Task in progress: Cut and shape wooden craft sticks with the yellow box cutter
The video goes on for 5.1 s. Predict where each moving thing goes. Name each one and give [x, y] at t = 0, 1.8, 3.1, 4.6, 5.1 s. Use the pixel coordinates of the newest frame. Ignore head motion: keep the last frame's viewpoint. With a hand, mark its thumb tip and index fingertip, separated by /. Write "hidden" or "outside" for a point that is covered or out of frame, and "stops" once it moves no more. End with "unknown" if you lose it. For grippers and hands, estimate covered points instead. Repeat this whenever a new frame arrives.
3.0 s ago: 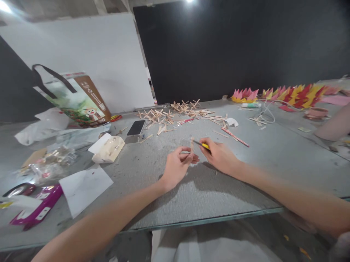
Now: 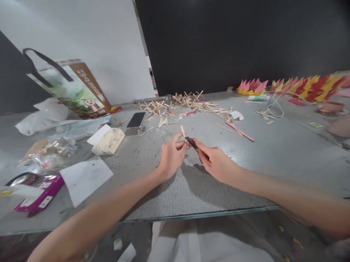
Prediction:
yellow and black box cutter: [201, 151] [202, 153] [208, 139] [201, 151] [202, 152]
wooden craft stick: [183, 134] hidden [193, 146] [180, 134] [184, 136]
left hand: [188, 142]/[187, 136] [185, 146]/[189, 130] [193, 148]/[190, 150] [186, 144]/[185, 136] [186, 145]/[187, 137]
right hand: [199, 153]/[191, 140] [198, 151]/[191, 143] [200, 141]/[204, 145] [202, 155]/[190, 138] [203, 157]/[191, 140]

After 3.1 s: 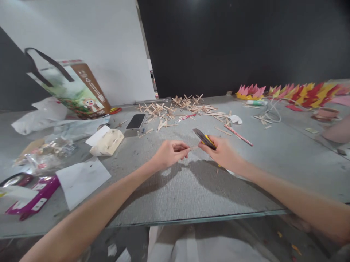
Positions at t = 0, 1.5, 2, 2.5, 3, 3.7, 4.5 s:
yellow and black box cutter: [208, 142] [201, 155] [202, 156] [203, 152] [204, 155] [210, 141] [205, 150]
wooden craft stick: [193, 148] [181, 137] [184, 138] [184, 138] [181, 135] [199, 155] [182, 135]
left hand: [193, 150]/[190, 153] [186, 147]/[185, 138] [186, 148]/[187, 139] [189, 144]/[188, 139] [190, 143]/[185, 137] [205, 156]/[204, 163] [190, 143]/[183, 131]
right hand: [200, 144]/[204, 148] [202, 158]/[190, 141] [203, 160]/[191, 143] [200, 155]/[190, 142] [199, 150]/[191, 140] [199, 144]/[205, 151] [203, 151]/[194, 138]

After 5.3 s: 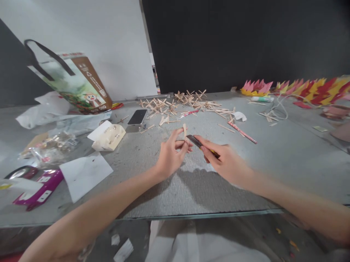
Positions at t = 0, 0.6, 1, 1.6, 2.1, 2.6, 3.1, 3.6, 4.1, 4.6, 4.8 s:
yellow and black box cutter: [206, 148] [206, 147] [206, 148] [204, 151] [205, 155] [206, 154] [209, 151] [219, 137] [208, 143] [206, 141] [215, 131]
wooden craft stick: [185, 133] [185, 133] [187, 134] [185, 133] [185, 133] [185, 132] [185, 131] [189, 138] [198, 148] [198, 149] [197, 143]
left hand: [189, 142]/[186, 132] [190, 140]/[188, 133] [190, 141]/[189, 133] [188, 140]/[187, 132] [187, 140]/[187, 131] [189, 138]/[186, 131] [189, 137]/[186, 130] [193, 143]/[190, 139] [198, 155]/[198, 148] [197, 157]/[198, 148] [199, 151]/[197, 146]
right hand: [203, 150]/[195, 138] [203, 149]/[194, 139] [203, 149]/[194, 139] [199, 147]/[194, 137] [198, 147]/[191, 137] [200, 146]/[192, 137] [203, 145]/[193, 139] [214, 134]/[206, 130] [198, 149]/[200, 147] [200, 143]/[201, 143] [206, 134]/[210, 139]

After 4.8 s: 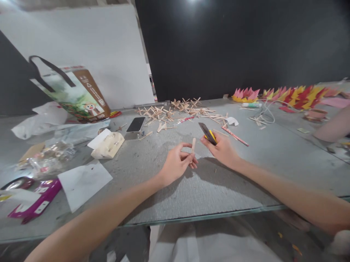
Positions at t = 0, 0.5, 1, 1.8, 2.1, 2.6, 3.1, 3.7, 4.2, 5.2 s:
yellow and black box cutter: [209, 135] [208, 142] [203, 147] [202, 149] [200, 151] [201, 152] [203, 151] [202, 155] [205, 155] [206, 153]
wooden craft stick: [193, 147] [197, 149] [187, 139] [184, 139] [184, 140] [184, 141] [184, 138] [184, 139] [182, 137] [195, 145]
left hand: [196, 155]/[193, 150] [198, 153]/[195, 153] [191, 148]/[189, 148] [185, 148]/[185, 141] [185, 150]/[186, 142] [185, 150]/[186, 143] [188, 145]/[185, 140] [187, 147]/[185, 142] [188, 144]/[183, 139] [197, 156]/[195, 148]
right hand: [201, 139]/[205, 143] [199, 143]/[199, 145] [200, 145]/[196, 142] [198, 151]/[192, 148] [197, 152]/[190, 149] [196, 152]/[191, 154] [197, 149]/[194, 153] [195, 151]/[192, 156] [196, 147]/[194, 152] [200, 154]/[194, 150]

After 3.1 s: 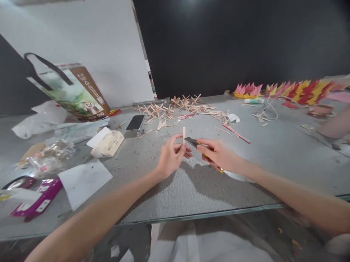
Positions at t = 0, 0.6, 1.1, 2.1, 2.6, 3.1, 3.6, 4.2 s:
yellow and black box cutter: [203, 149] [203, 152] [205, 153] [206, 151] [204, 149] [201, 152] [204, 147] [206, 140]
wooden craft stick: [184, 136] [184, 137] [182, 135] [195, 143] [194, 143] [191, 141] [183, 135] [195, 145]
left hand: [188, 143]/[184, 138] [187, 145]/[185, 140] [188, 142]/[182, 137] [197, 154]/[195, 146] [198, 154]/[196, 148] [194, 150]/[191, 144] [187, 141]/[183, 140] [198, 150]/[194, 153]
right hand: [197, 147]/[194, 151] [196, 149]/[192, 154] [196, 145]/[194, 150] [200, 152]/[195, 147] [195, 151]/[193, 147] [198, 155]/[193, 151] [196, 148]/[198, 151] [196, 143]/[199, 150]

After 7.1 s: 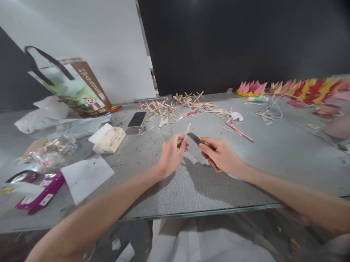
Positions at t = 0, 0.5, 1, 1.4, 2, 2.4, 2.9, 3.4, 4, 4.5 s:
yellow and black box cutter: [205, 146] [204, 148] [205, 153] [207, 142] [205, 145] [207, 146] [206, 146] stops
wooden craft stick: [187, 131] [188, 133] [185, 132] [188, 132] [190, 133] [190, 137] stops
right hand: [199, 146]/[203, 153] [199, 146]/[203, 154] [196, 146]/[198, 153] [201, 144]/[201, 151] [204, 147]/[197, 138] [204, 147]/[198, 142] stops

